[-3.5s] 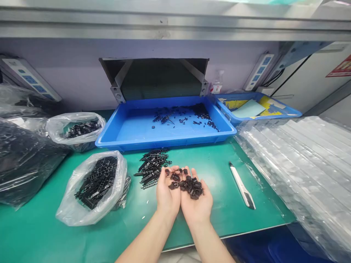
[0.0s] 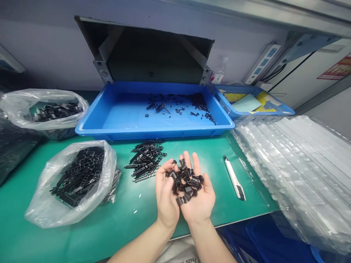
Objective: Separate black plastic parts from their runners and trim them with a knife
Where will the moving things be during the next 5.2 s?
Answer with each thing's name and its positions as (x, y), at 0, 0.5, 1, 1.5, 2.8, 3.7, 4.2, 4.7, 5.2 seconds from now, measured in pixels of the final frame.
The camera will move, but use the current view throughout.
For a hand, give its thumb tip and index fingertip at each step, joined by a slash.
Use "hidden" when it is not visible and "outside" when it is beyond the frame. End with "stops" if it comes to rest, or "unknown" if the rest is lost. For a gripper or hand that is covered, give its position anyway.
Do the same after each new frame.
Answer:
open clear bag of small black parts: (47, 113) (47, 113) (47, 113) (47, 113) (57, 112) (49, 115) (63, 112) (47, 110) (37, 105)
left hand: (168, 174)/(170, 165) (186, 182)/(179, 169) (180, 185)/(177, 171) (168, 184)/(174, 175) (3, 70)/outside outside (10, 85)/(10, 78) (40, 85)/(40, 80) (138, 114)/(141, 111)
right hand: (205, 170)/(195, 155) (208, 173)/(197, 157) (207, 172)/(198, 157) (201, 172)/(190, 160) (60, 88)/(67, 84) (46, 84)/(55, 91) unknown

